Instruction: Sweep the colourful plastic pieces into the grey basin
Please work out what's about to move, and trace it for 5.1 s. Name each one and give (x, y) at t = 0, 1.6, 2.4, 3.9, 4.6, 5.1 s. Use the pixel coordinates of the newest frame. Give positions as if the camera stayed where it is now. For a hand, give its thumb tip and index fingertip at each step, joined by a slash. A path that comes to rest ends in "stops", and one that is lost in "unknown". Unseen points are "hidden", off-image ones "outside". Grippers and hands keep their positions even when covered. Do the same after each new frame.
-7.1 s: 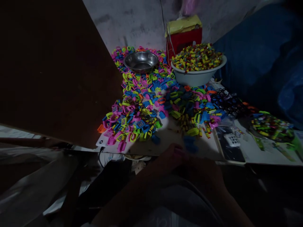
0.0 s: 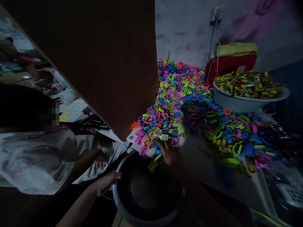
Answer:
heap of colourful plastic pieces: (159, 129) (157, 134) (157, 128) (153, 136) (155, 140) (156, 136)
right hand: (159, 156)/(157, 141) (140, 216)/(129, 185) (135, 156)/(135, 143) (154, 146)/(147, 142) (134, 184)/(133, 186) unknown

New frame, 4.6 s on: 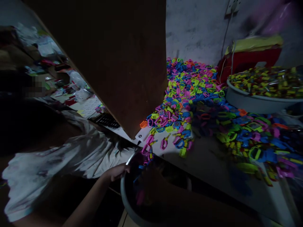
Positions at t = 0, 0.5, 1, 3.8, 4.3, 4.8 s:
heap of colourful plastic pieces: (163, 139) (165, 135) (164, 139) hidden (153, 154) (154, 155)

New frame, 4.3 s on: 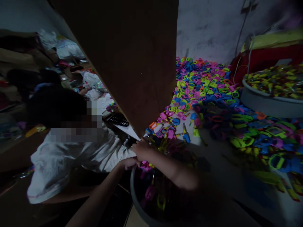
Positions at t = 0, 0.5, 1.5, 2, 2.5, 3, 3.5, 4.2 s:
grey metal basin: (163, 191) (163, 189) (162, 190) (160, 190) (157, 193) (154, 196) (154, 196) (155, 193)
heap of colourful plastic pieces: (162, 154) (163, 156) (158, 173) (156, 174) (156, 177) (150, 182) (153, 179) (154, 175)
left hand: (144, 164)/(141, 167) (145, 164)/(143, 168) (137, 170)/(139, 170) (136, 171)/(138, 170) unknown
right hand: (138, 162)/(134, 152) (142, 181)/(138, 179) (155, 153)/(157, 151) (152, 137)/(152, 132) (152, 150)/(150, 149) (141, 165)/(143, 161) unknown

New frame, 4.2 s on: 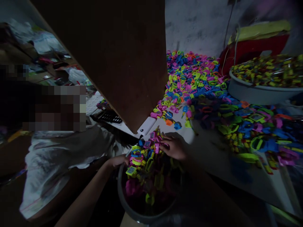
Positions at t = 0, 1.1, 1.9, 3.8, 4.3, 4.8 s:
grey metal basin: (150, 183) (151, 184) (148, 183) (149, 168) (149, 162) hidden
heap of colourful plastic pieces: (148, 167) (149, 170) (145, 172) (146, 162) (146, 159) hidden
left hand: (128, 165)/(130, 164) (128, 163)/(129, 163) (128, 164)/(131, 162) (129, 160)/(136, 157) (130, 158)/(130, 158) unknown
right hand: (160, 146)/(159, 143) (155, 142)/(153, 136) (150, 159)/(150, 150) (178, 122)/(176, 122) (177, 114)/(176, 111) (165, 110)/(167, 106)

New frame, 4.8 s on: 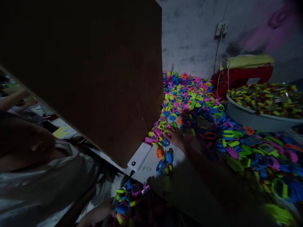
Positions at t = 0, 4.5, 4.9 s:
right hand: (164, 135)/(166, 130) outside/(154, 218) outside/(146, 223)

